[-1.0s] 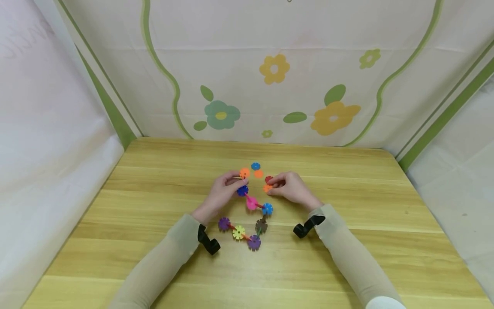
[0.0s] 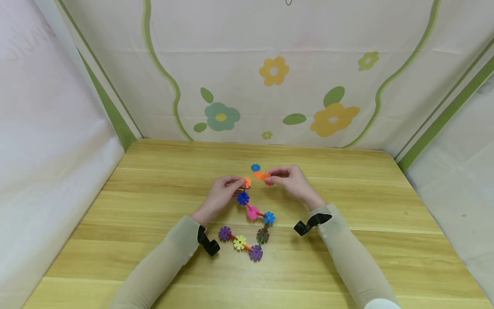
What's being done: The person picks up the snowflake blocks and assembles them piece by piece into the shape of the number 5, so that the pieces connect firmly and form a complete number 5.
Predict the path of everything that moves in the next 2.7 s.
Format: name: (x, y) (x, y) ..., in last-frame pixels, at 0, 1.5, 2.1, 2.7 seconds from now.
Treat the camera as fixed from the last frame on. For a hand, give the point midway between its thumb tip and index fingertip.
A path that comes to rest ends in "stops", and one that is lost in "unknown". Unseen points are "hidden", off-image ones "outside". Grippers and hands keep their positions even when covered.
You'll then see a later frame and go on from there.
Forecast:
orange snowflake block: (264, 177) (253, 181) (256, 179) (250, 173)
right hand: (266, 178) (257, 182) (261, 178) (268, 180)

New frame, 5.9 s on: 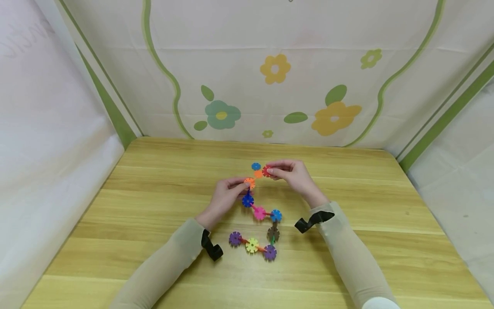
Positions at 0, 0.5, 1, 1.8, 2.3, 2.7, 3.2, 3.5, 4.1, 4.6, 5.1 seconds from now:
multicolored snowflake block chain: (260, 214) (260, 214) (260, 215) (261, 215) (262, 218) (266, 221) (274, 215) (270, 217) stops
orange snowflake block: (254, 179) (255, 179) (255, 179) (255, 179) (254, 182) (257, 184) (254, 186) (250, 189) stops
red snowflake block: (267, 171) (266, 170) (262, 172) (261, 173) (259, 176) (259, 176) (257, 177) (253, 181) stops
right hand: (267, 168) (265, 168) (263, 168) (262, 171) (260, 174) (260, 174) (258, 175) (256, 176) (258, 173) (260, 168) (264, 167)

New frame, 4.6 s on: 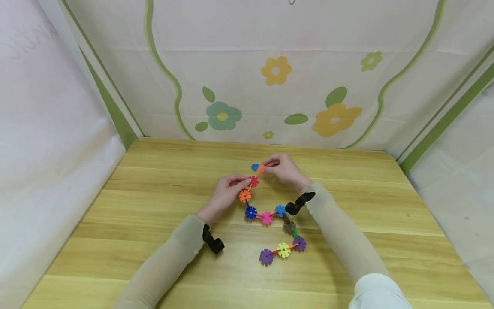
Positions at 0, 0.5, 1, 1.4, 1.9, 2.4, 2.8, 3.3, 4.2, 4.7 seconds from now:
orange snowflake block: (262, 168) (265, 167) (268, 172) (265, 176) (263, 179) (261, 180) stops
right hand: (261, 168) (265, 167) (269, 172) (267, 177) (265, 179) (264, 181) (262, 182) (260, 179) (258, 163) (255, 166)

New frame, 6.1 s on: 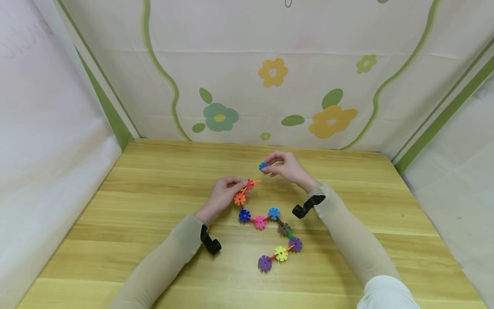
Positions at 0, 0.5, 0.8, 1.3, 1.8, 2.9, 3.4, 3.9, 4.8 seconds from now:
multicolored snowflake block chain: (260, 222) (260, 222) (260, 222) (260, 223) (260, 222) (257, 221) (256, 220) (254, 212) (249, 198)
red snowflake block: (249, 185) (249, 184) (249, 184) (248, 184) (249, 184) (248, 184) (248, 183) (249, 176) (247, 160)
orange snowflake block: (256, 182) (256, 182) (256, 182) (256, 181) (257, 182) (255, 183) (255, 182) (256, 176) (254, 159)
light blue snowflake block: (263, 167) (267, 172) (267, 176) (267, 179) (266, 181) (263, 181) (262, 181) (263, 176) (262, 159)
left hand: (247, 184) (247, 184) (247, 184) (246, 184) (247, 184) (246, 184) (246, 181) (247, 174) (246, 158)
right hand: (263, 167) (267, 173) (267, 178) (267, 178) (267, 179) (264, 179) (263, 178) (265, 173) (269, 177)

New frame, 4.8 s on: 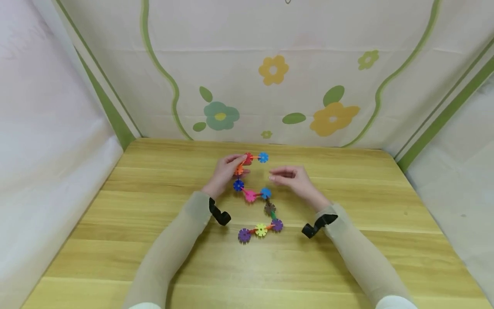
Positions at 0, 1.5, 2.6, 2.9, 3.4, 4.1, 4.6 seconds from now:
multicolored snowflake block chain: (251, 197) (250, 199) (253, 188) (256, 183) (257, 173) (251, 168) (251, 167)
orange snowflake block: hidden (241, 175) (261, 194) (256, 191) (257, 184) (257, 180) (259, 179)
red snowflake block: (249, 159) (245, 170) hidden hidden (263, 187) (264, 181) (264, 182)
orange snowflake block: (255, 158) (252, 169) (264, 186) (267, 190) (269, 187) stops
light blue snowflake block: (263, 158) (259, 168) hidden hidden (277, 188) (276, 186) (272, 193)
left hand: (247, 156) (243, 167) (250, 187) (249, 182) (241, 172) (257, 147) (249, 145)
right hand: (271, 176) (269, 213) (277, 158) (278, 152) (276, 142) (265, 142) (267, 144)

